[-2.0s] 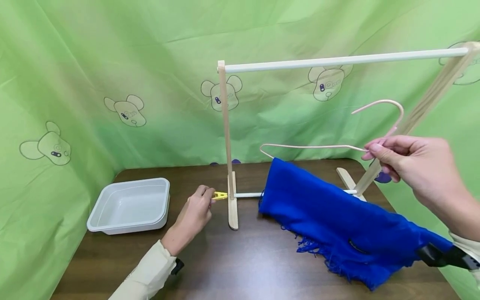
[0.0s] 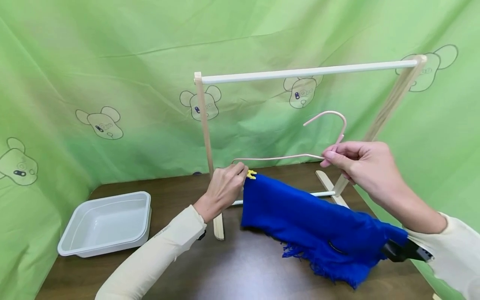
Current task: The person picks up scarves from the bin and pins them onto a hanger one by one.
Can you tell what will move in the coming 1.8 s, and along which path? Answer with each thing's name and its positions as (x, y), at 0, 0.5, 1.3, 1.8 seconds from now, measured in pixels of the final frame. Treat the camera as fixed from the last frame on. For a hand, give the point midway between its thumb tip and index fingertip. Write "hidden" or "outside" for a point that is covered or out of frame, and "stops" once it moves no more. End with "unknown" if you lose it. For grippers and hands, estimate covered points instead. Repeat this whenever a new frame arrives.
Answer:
pink wire hanger: (324, 161) (313, 164) (314, 168) hidden
right hand: (335, 157) (324, 160) (327, 165) unknown

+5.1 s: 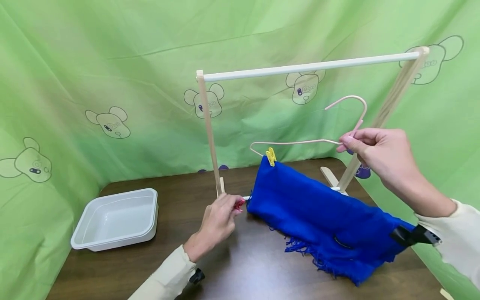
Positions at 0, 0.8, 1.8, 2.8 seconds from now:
pink wire hanger: (340, 147) (333, 148) (318, 149) hidden
blue fringed scarf: (327, 218) (324, 218) (305, 209) hidden
yellow clothespin: (271, 157) (268, 158) (255, 162) hidden
red clothespin: (239, 204) (287, 195) (365, 198) hidden
left hand: (255, 206) (302, 197) (376, 203) unknown
right hand: (350, 142) (343, 142) (328, 144) unknown

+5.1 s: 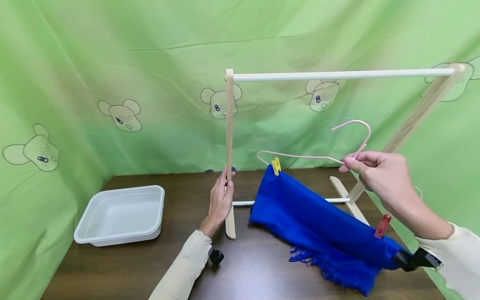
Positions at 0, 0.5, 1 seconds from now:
pink wire hanger: (342, 165) (353, 154) (360, 144)
blue fringed scarf: (324, 231) (333, 229) (341, 225)
yellow clothespin: (276, 167) (283, 158) (287, 152)
red clothespin: (383, 226) (395, 216) (403, 210)
right hand: (353, 160) (364, 148) (371, 138)

